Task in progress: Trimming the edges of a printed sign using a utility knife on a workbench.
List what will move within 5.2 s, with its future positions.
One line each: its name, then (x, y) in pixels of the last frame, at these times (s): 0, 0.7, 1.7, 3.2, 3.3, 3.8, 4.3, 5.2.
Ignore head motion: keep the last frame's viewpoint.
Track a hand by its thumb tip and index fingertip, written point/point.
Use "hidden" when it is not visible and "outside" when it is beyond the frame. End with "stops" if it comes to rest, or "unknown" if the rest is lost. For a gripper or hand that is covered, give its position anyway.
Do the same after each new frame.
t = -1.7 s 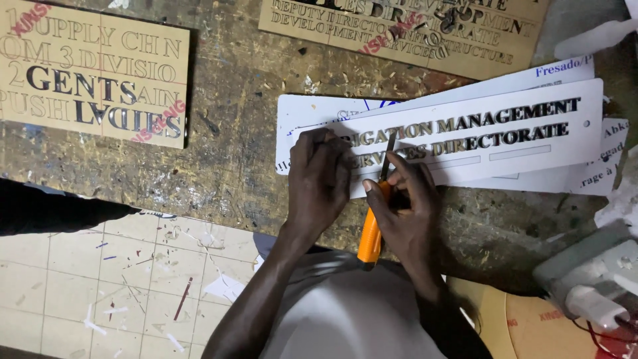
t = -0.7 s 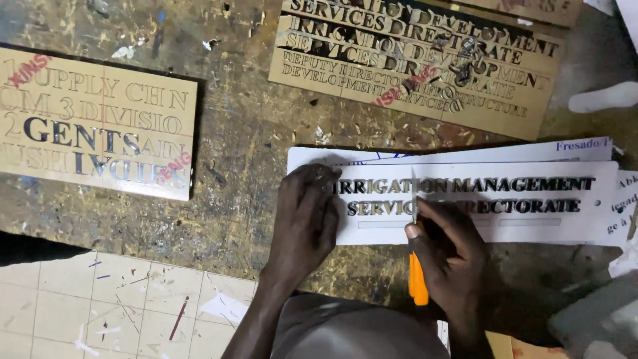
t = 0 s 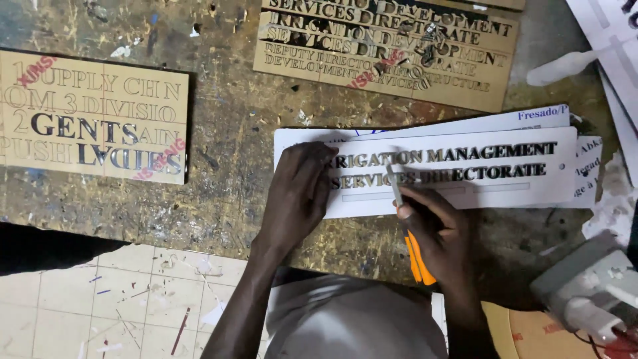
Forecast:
orange utility knife: (407, 225) (383, 216) (376, 217) stops
left hand: (325, 171)/(336, 155) (341, 173)/(345, 161) (342, 182)/(347, 169) (347, 178)/(350, 173) stops
right hand: (399, 208)/(399, 188) (368, 215)/(364, 196) (363, 220)/(363, 194) (359, 218)/(362, 192) stops

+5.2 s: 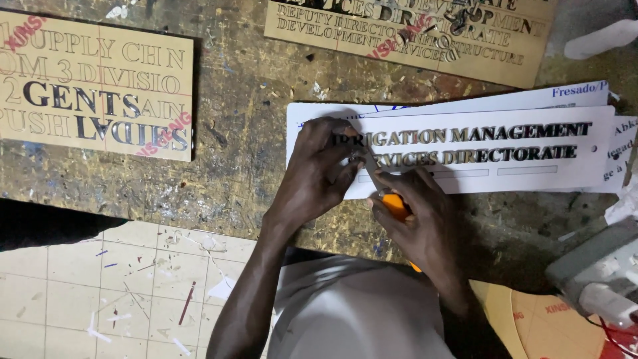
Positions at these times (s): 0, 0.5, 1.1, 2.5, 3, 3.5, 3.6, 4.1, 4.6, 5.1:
orange utility knife: (393, 202) (392, 203) (394, 202) (393, 202) (396, 195) (411, 173) (412, 171) (415, 182) (405, 202) (405, 201)
left hand: (359, 163)/(363, 158) (359, 165)/(368, 152) (351, 162)/(371, 149) (348, 162)/(370, 152) (348, 161)/(367, 146) (345, 128)/(361, 95) (333, 116)/(331, 64) (338, 99)/(324, 101) (369, 156)/(373, 142) (367, 155)/(373, 144)
right hand: (373, 201)/(378, 174) (373, 202)/(378, 175) (376, 197)/(382, 168) (375, 198)/(381, 171) (376, 196)/(387, 164) (391, 179)/(399, 150) (394, 179)/(401, 145) (398, 185)/(406, 154) (387, 202)/(391, 176) (385, 202)/(392, 176)

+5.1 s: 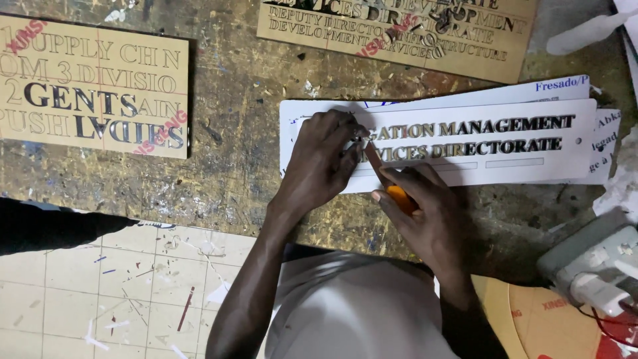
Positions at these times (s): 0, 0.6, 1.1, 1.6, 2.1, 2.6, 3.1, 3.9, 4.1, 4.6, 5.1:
orange utility knife: (396, 192) (396, 194) (420, 187) (440, 165) (424, 150) (420, 152) (410, 167) (419, 181) (417, 191) (407, 208) (404, 209)
left hand: (358, 148)/(364, 137) (363, 162)/(369, 144) (363, 161)/(368, 146) (363, 158)/(373, 127) (358, 151)/(361, 111) (353, 142)/(358, 104) (367, 122)/(356, 82) (330, 98)/(344, 90) (336, 107)/(343, 109) (350, 158)/(356, 150) (349, 161)/(360, 147)
right hand: (377, 194)/(383, 168) (376, 194)/(383, 170) (395, 185)/(399, 163) (413, 160)/(415, 141) (394, 145)/(394, 133) (395, 152)/(394, 139) (410, 154)/(400, 140) (419, 171)/(413, 154) (416, 177)/(409, 157) (396, 186)/(397, 160) (392, 185)/(394, 160)

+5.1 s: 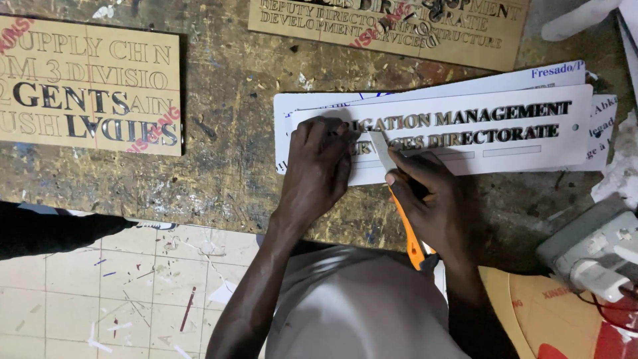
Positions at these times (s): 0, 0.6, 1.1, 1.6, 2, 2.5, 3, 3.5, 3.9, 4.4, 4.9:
orange utility knife: (403, 199) (395, 199) (390, 201) (393, 198) (394, 200) (393, 198) (394, 199) (396, 194) (405, 193) (403, 181) (407, 174)
left hand: (347, 153)/(357, 139) (348, 156)/(362, 141) (347, 156)/(364, 140) (348, 140)/(358, 128) (347, 144)/(359, 135) (348, 144)/(359, 135) (349, 148)/(362, 136) (348, 146)/(365, 128) (355, 143)/(375, 128) (357, 124)/(367, 113) (329, 94)/(340, 83)
right hand: (391, 176)/(392, 150) (384, 178)/(386, 154) (382, 182)/(384, 155) (386, 176)/(387, 150) (386, 178)/(386, 151) (383, 179)/(384, 152) (387, 178)/(387, 150) (391, 176)/(390, 150) (403, 174)/(401, 149) (394, 161)/(394, 131) (390, 175)/(395, 139)

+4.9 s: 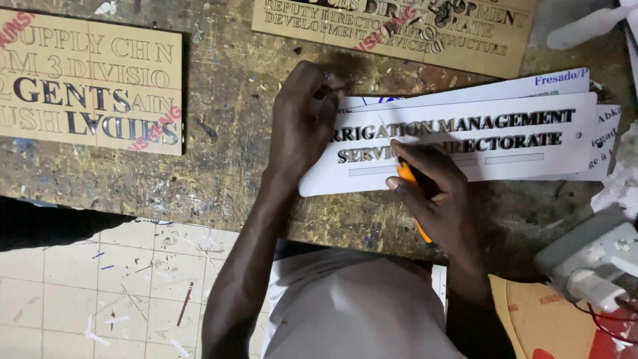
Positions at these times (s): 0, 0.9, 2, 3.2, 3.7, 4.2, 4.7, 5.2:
orange utility knife: (407, 179) (386, 194) (381, 193) (400, 188) (414, 181) (411, 186) (389, 191) (382, 190)
left hand: (331, 97)/(342, 87) (359, 143)/(366, 122) (360, 142)/(369, 137) (362, 133)/(372, 126) (368, 133)/(372, 126) (364, 137)/(370, 122) (366, 136)/(366, 121) (362, 141)/(368, 123)
right hand: (390, 181)/(396, 145) (368, 191)/(371, 160) (361, 189)/(368, 158) (380, 192)/(386, 163) (395, 178)/(406, 148) (385, 187)/(396, 153) (373, 186)/(377, 159) (364, 189)/(372, 161)

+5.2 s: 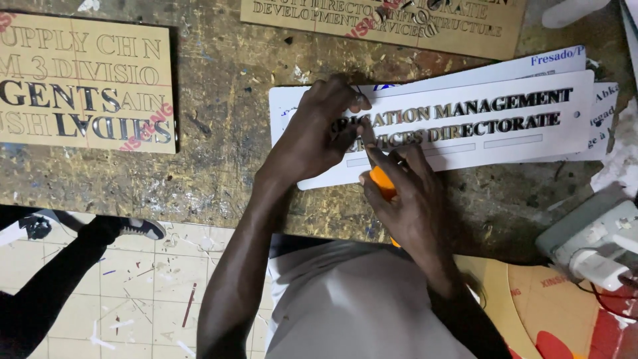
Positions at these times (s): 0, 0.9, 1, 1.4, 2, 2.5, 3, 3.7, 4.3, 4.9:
orange utility knife: (381, 179) (382, 181) (386, 180) (411, 167) (409, 165) (388, 176) (384, 177) (383, 178) (401, 168) (388, 178)
left hand: (359, 131)/(363, 112) (363, 128)/(364, 113) (365, 120)/(367, 114) (370, 111)/(382, 106) (362, 78)/(374, 60) (349, 79)/(352, 74) (349, 119)/(379, 106) (352, 124)/(377, 114) (340, 114)/(382, 100) (347, 115)/(374, 105)
right hand: (363, 179)/(369, 150) (364, 182)/(372, 153) (369, 179)/(379, 149) (394, 164)/(408, 130) (394, 163)/(405, 129) (373, 179)/(377, 144) (367, 181)/(373, 146) (365, 177)/(371, 148) (383, 170)/(393, 136) (372, 179)/(378, 154)

